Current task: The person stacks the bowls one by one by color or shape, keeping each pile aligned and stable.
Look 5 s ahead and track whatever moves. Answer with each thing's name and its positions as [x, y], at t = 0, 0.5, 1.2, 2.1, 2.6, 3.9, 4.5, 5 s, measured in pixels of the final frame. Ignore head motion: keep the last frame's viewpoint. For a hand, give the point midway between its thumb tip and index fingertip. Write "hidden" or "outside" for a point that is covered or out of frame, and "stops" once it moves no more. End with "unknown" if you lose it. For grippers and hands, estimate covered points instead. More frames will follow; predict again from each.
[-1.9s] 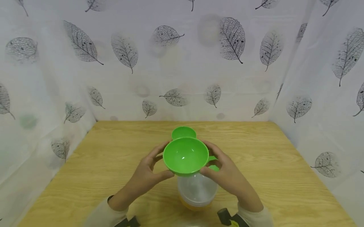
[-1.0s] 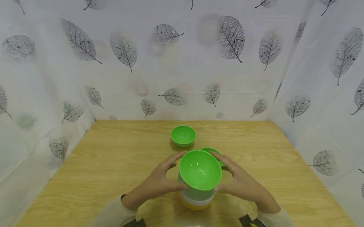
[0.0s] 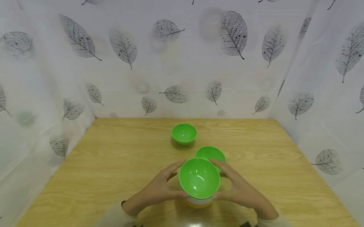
left hand: [188, 176] [189, 177] [189, 177] [185, 173] [149, 133] [155, 113] [169, 126] [171, 128]
right hand: [211, 179] [210, 179] [210, 179] [214, 167] [228, 150] [210, 120] [202, 125] [200, 126]

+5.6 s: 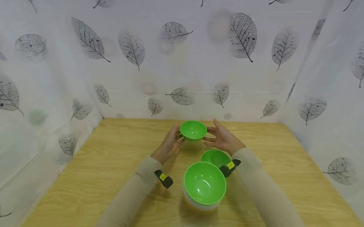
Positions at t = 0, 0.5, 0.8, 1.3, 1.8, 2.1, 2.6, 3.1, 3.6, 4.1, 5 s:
green plastic bowl: [193, 131] [194, 125] [197, 122] [199, 123] [203, 131] [207, 138] [209, 155] [207, 170] [206, 175] [205, 180] [206, 181]
left hand: [183, 125] [180, 119] [184, 120] [186, 123] [190, 128] [193, 137] [195, 151] [195, 167] [195, 172] [194, 177] [194, 178]
right hand: [210, 124] [206, 124] [206, 124] [211, 123] [214, 131] [219, 139] [221, 157] [219, 172] [217, 177] [217, 182] [218, 183]

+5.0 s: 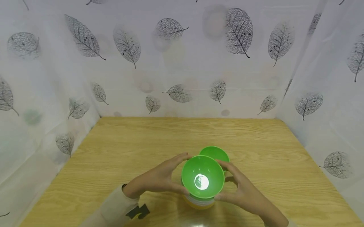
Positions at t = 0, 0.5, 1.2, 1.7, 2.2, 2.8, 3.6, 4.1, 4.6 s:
green plastic bowl: [216, 154] [216, 154] [216, 154] [216, 154] [216, 154] [214, 155] [217, 147] [215, 139] [210, 133]
left hand: [191, 175] [192, 175] [184, 125] [193, 127] [199, 139] [203, 143] [205, 134] [205, 134] [201, 131]
right hand: [214, 179] [214, 179] [246, 148] [244, 149] [237, 157] [229, 159] [227, 151] [228, 142] [227, 136]

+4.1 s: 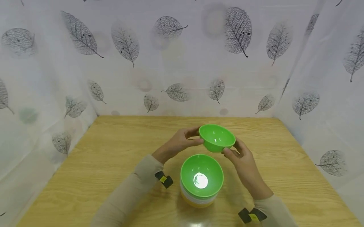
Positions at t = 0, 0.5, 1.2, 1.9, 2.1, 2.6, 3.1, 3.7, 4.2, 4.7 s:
green plastic bowl: [217, 137] [213, 131] [212, 138] [209, 153] [207, 156] [203, 168] [202, 172] stops
left hand: [204, 133] [201, 129] [198, 137] [196, 151] [194, 153] [192, 165] [190, 170] stops
right hand: [227, 141] [226, 135] [225, 139] [221, 154] [219, 157] [215, 169] [213, 173] stops

